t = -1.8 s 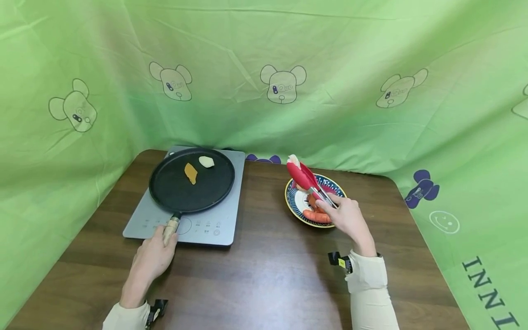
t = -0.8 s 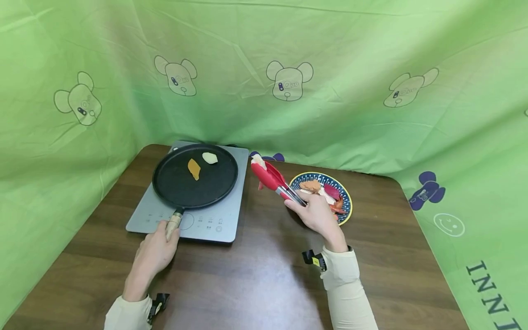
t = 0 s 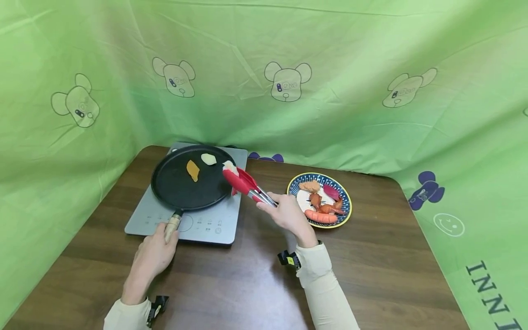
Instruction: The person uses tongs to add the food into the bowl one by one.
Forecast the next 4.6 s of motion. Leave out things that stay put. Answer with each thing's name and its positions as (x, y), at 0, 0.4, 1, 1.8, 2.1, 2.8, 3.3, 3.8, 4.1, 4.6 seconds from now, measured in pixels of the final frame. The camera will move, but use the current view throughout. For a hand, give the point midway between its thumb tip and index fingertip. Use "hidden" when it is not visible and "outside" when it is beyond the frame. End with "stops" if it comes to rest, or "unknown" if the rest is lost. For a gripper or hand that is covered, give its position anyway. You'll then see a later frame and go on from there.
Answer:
red tongs: (248, 187) (237, 185) (225, 183) (207, 184) (203, 181) (197, 178) (197, 175) (197, 172) (198, 171) (224, 176)
white shrimp with pink tail: (232, 174) (222, 174) (211, 175) (193, 177) (191, 175) (186, 173) stops
right hand: (264, 204) (255, 203) (245, 201) (228, 198) (225, 195) (217, 192) (215, 190) (215, 187) (217, 185) (244, 190)

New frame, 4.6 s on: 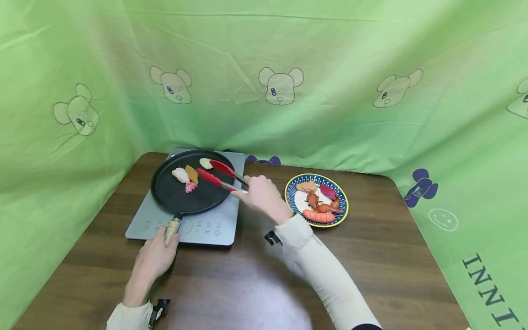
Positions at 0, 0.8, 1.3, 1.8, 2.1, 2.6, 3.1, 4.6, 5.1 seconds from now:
red tongs: (222, 178) (291, 186) (320, 189) (329, 193) (327, 199) (325, 205) (325, 205) (328, 201) (323, 200)
brown toy chicken drumstick: (313, 200) (313, 200) (313, 200) (313, 200) (313, 200) (313, 200) (313, 200) (315, 192) (308, 186)
right hand: (242, 191) (307, 198) (339, 200) (347, 203) (346, 213) (346, 224) (344, 223) (348, 211) (340, 211)

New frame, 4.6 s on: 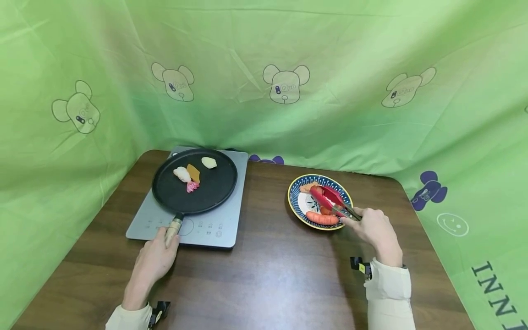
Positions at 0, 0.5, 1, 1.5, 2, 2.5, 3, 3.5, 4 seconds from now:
red tongs: (333, 204) (327, 202) (317, 202) (299, 198) (276, 190) (251, 188) (228, 190) (220, 186) (217, 182)
brown toy chicken drumstick: (319, 194) (312, 187) (300, 187) (282, 185) (260, 177) (234, 176) (210, 180) (203, 176) (200, 173)
right hand: (353, 214) (346, 214) (337, 215) (320, 214) (298, 207) (274, 202) (250, 204) (241, 203) (236, 198)

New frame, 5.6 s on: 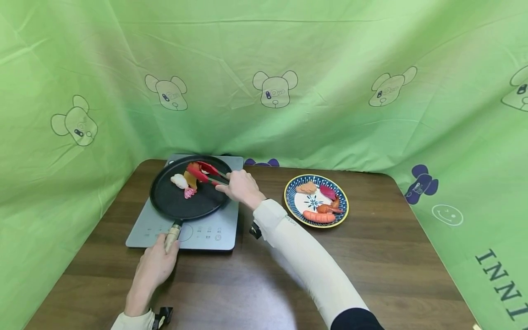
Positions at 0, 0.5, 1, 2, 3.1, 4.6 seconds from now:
red tongs: (208, 174) (205, 173) (204, 174) (203, 174) (236, 174) (325, 193)
right hand: (225, 182) (223, 185) (220, 184) (219, 182) (255, 187) (345, 204)

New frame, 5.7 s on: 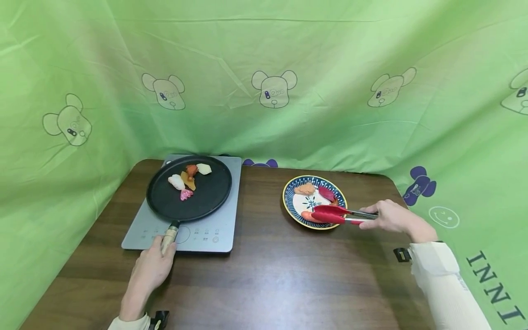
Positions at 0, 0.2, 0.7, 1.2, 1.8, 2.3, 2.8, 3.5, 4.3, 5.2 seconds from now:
red tongs: (340, 215) (339, 216) (334, 216) (329, 215) (325, 209) (325, 200) (329, 196) (329, 193) (321, 190) (312, 189)
orange toy sausage: (313, 217) (313, 217) (313, 217) (316, 213) (312, 203) (311, 194) (315, 186) (314, 183) (305, 178) (298, 177)
right hand: (367, 221) (366, 220) (362, 219) (353, 218) (349, 217) (346, 213) (349, 210) (350, 207) (341, 203) (333, 203)

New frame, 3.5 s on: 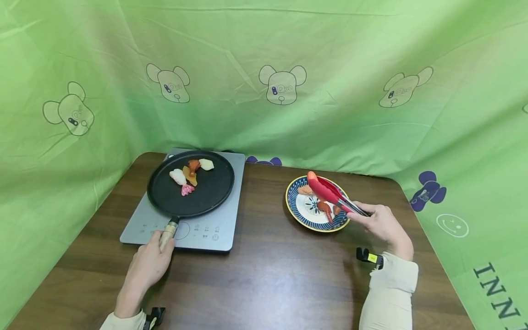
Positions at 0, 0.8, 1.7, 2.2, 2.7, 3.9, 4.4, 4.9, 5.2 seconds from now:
red tongs: (334, 195) (326, 192) (317, 190) (311, 189) (298, 191) (269, 191) (254, 190) (242, 189) (233, 190)
orange toy sausage: (320, 185) (311, 180) (303, 179) (296, 179) (282, 180) (254, 183) (238, 181) (225, 181) (216, 183)
right hand: (356, 211) (346, 206) (338, 206) (333, 205) (320, 205) (290, 205) (276, 203) (264, 202) (256, 202)

